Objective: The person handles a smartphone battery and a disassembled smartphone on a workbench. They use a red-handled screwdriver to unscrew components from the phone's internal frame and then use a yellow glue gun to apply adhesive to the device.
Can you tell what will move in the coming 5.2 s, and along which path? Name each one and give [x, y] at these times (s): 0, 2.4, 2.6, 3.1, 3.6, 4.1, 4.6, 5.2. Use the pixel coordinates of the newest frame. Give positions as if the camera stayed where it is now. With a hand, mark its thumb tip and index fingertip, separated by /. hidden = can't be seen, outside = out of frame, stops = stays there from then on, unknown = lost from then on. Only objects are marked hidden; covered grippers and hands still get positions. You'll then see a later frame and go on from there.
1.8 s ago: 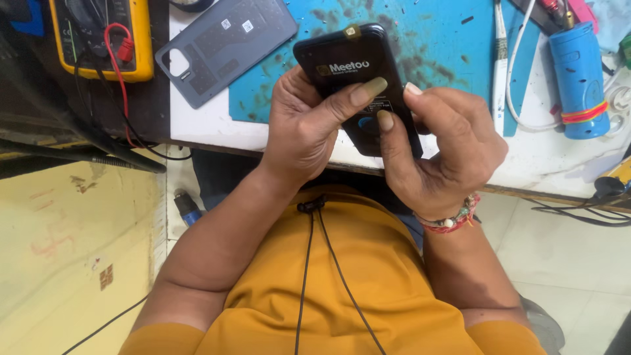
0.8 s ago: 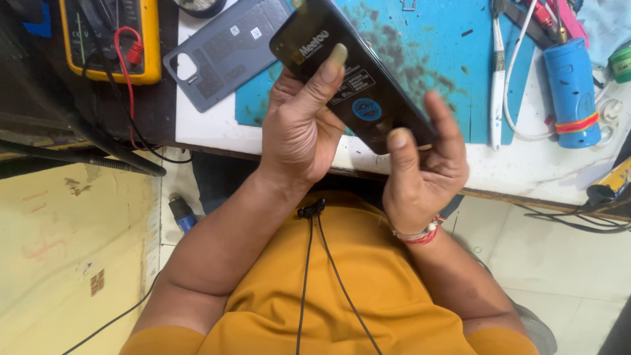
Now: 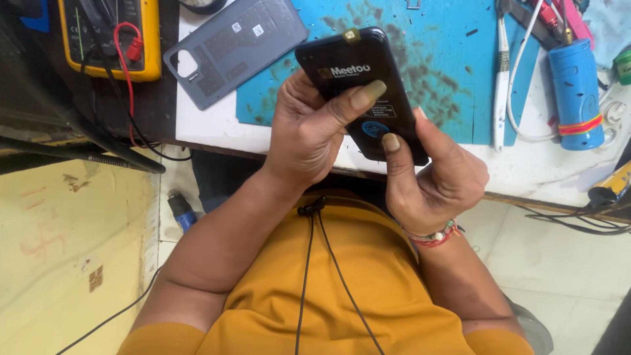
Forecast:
black smartphone: [362, 95] [303, 55] [297, 45] [296, 29] [300, 27] [294, 30] [315, 35] [313, 25]
white charging cable: [510, 87] hidden [593, 0] [538, 47] [525, 51] [522, 54] [520, 61] [515, 52]
left hand: [362, 93]/[359, 81] [206, 16]/[324, 21] [201, 7]/outside outside [190, 3]/outside [179, 3]/outside [179, 25]/[365, 3] outside

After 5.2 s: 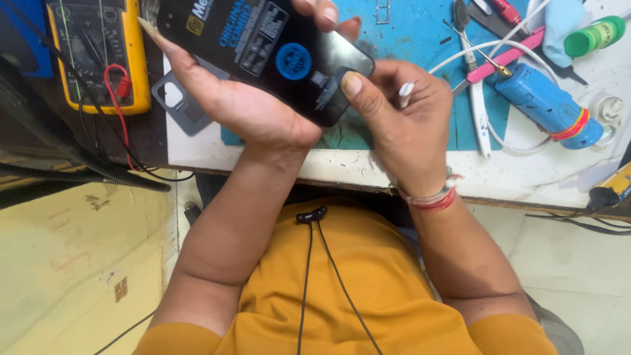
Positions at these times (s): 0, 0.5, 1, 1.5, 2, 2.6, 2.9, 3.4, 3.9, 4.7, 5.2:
black smartphone: [266, 47] [250, 42] [258, 45] [277, 49] [373, 28] [432, 17] [449, 9] [397, 71] [394, 81] [377, 103] [411, 31]
white charging cable: [457, 54] [469, 54] [461, 59] [430, 53] stops
left hand: [155, 37]/[279, 20] [146, 13]/outside [148, 29]/[264, 4] [162, 30]/[286, 5] [324, 58]/[340, 35] [364, 90]/[359, 52] [369, 95]/[363, 51] [331, 72]/[338, 42] [325, 118]/[338, 59] [326, 162]/[360, 59] [268, 105]/[236, 27]
right hand: [355, 81]/[361, 84] [357, 101]/[362, 95] [354, 101]/[360, 90] [379, 88]/[378, 67] [386, 78]/[383, 62] [411, 91]/[411, 64] [421, 86]/[420, 60] [384, 122]/[387, 105] [406, 118]/[394, 92] [400, 134]/[386, 121] [425, 74]/[429, 44]

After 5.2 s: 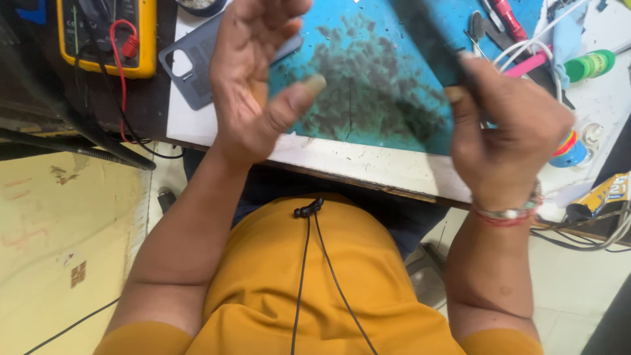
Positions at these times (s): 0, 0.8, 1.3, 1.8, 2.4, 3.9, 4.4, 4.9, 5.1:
black smartphone: [434, 44] [357, 116] [379, 111] stops
white charging cable: [513, 51] [513, 51] [513, 51] [461, 116] [487, 112] stops
red screwdriver: [507, 16] [507, 16] [507, 16] [507, 16] hidden outside outside [501, 80] [415, 32]
blue cylindrical tool with metal tip: [570, 150] [570, 150] [626, 95] [594, 106] stops
pink flat pry tool: [525, 66] [525, 66] [563, 55] [549, 68] stops
left hand: [316, 91]/[291, 2] [339, 146]/[348, 76] [365, 150]/[359, 80] [358, 152]/[363, 76] [298, 90]/[288, 53] unknown
right hand: [455, 87]/[468, 59] [479, 142]/[487, 125] [530, 101]/[562, 69] [472, 121]/[465, 120] [544, 28]/[539, 19] outside outside [530, 67]/[598, 56] [419, 27]/[462, 9]

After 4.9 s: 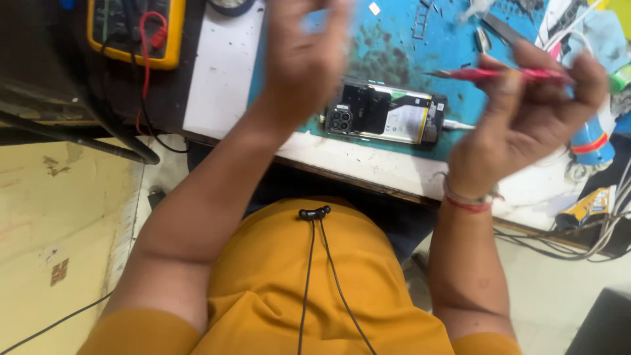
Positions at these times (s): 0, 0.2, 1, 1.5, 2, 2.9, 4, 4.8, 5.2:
black smartphone: [385, 113] [385, 113] [385, 113] [385, 113] [369, 106] [376, 107] [364, 98] stops
red screwdriver: [498, 75] [424, 27] [382, 46] [365, 62] [378, 55] [388, 55] outside [368, 15] [374, 16]
left hand: [362, 11]/[364, 1] [288, 60]/[287, 32] [322, 78]/[315, 69] [330, 86]/[321, 69] [359, 141]/[333, 39] [362, 144]/[340, 41] [340, 115]/[298, 35] [316, 72]/[293, 37] [317, 58]/[308, 45]
right hand: [519, 71]/[579, 63] [418, 29]/[460, 13] [385, 46]/[427, 18] [375, 69]/[411, 32] [394, 56]/[413, 15] [370, 55]/[406, 49] outside [366, 19]/outside [378, 20]/outside

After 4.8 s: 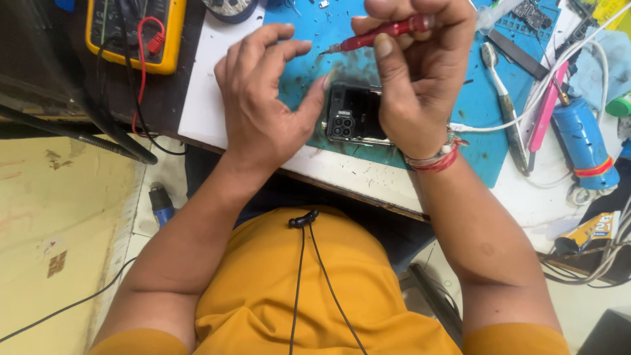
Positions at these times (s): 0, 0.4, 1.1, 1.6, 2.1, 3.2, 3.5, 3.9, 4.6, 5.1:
black smartphone: [373, 114] [373, 114] [373, 114] [368, 109] [368, 111] [388, 117] [385, 107] [385, 107] [385, 107] [373, 105]
red screwdriver: [383, 35] [388, 37] [363, 56] [370, 55] [364, 72] [372, 72] [418, 18] [390, 41] [395, 69] [381, 71]
left hand: [326, 83]/[306, 49] [328, 70]/[320, 58] [336, 81]/[324, 59] [362, 156]/[331, 45] [359, 148]/[341, 41] [363, 150]/[348, 41] [351, 126]/[335, 43] [327, 93]/[321, 57] [340, 89]/[337, 82] [367, 142]/[346, 32]
right hand: [380, 37]/[413, 8] [391, 40]/[426, 14] [365, 62]/[385, 23] [372, 53]/[380, 21] [368, 70]/[398, 64] [384, 64]/[417, 70] [418, 10]/outside [393, 43]/[426, 14] [394, 77]/[429, 50] [387, 74]/[395, 41]

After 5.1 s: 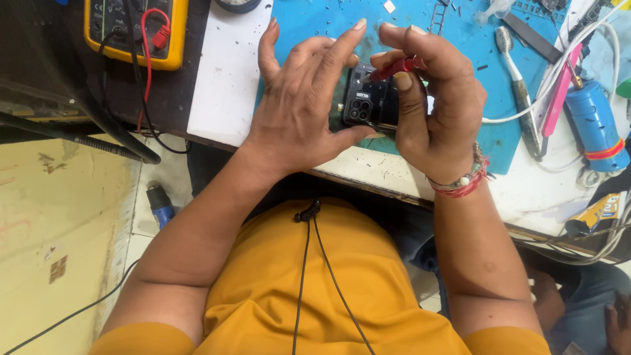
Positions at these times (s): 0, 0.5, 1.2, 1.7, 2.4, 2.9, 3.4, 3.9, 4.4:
black smartphone: [386, 103] [380, 104] [389, 108] [395, 110] [398, 101] [398, 101] [398, 101] [404, 102] [398, 101]
red screwdriver: [396, 67] [396, 62] [394, 64] [387, 75] [387, 12] [420, 66] [417, 73] [428, 81] [434, 79]
left hand: [378, 140]/[358, 25] [378, 136]/[356, 31] [378, 139]/[362, 32] [380, 135]/[351, 28] [335, 78]/[320, 34] [349, 83]/[347, 77] [348, 88]/[350, 81] [377, 141]/[375, 44] [377, 133]/[374, 44]
right hand: [403, 69]/[413, 35] [377, 70]/[411, 59] [390, 72]/[436, 67] [392, 63]/[426, 67] [416, 12]/outside [425, 70]/[462, 34] [417, 79]/[456, 49] [432, 81]/[457, 56] [409, 83]/[440, 73]

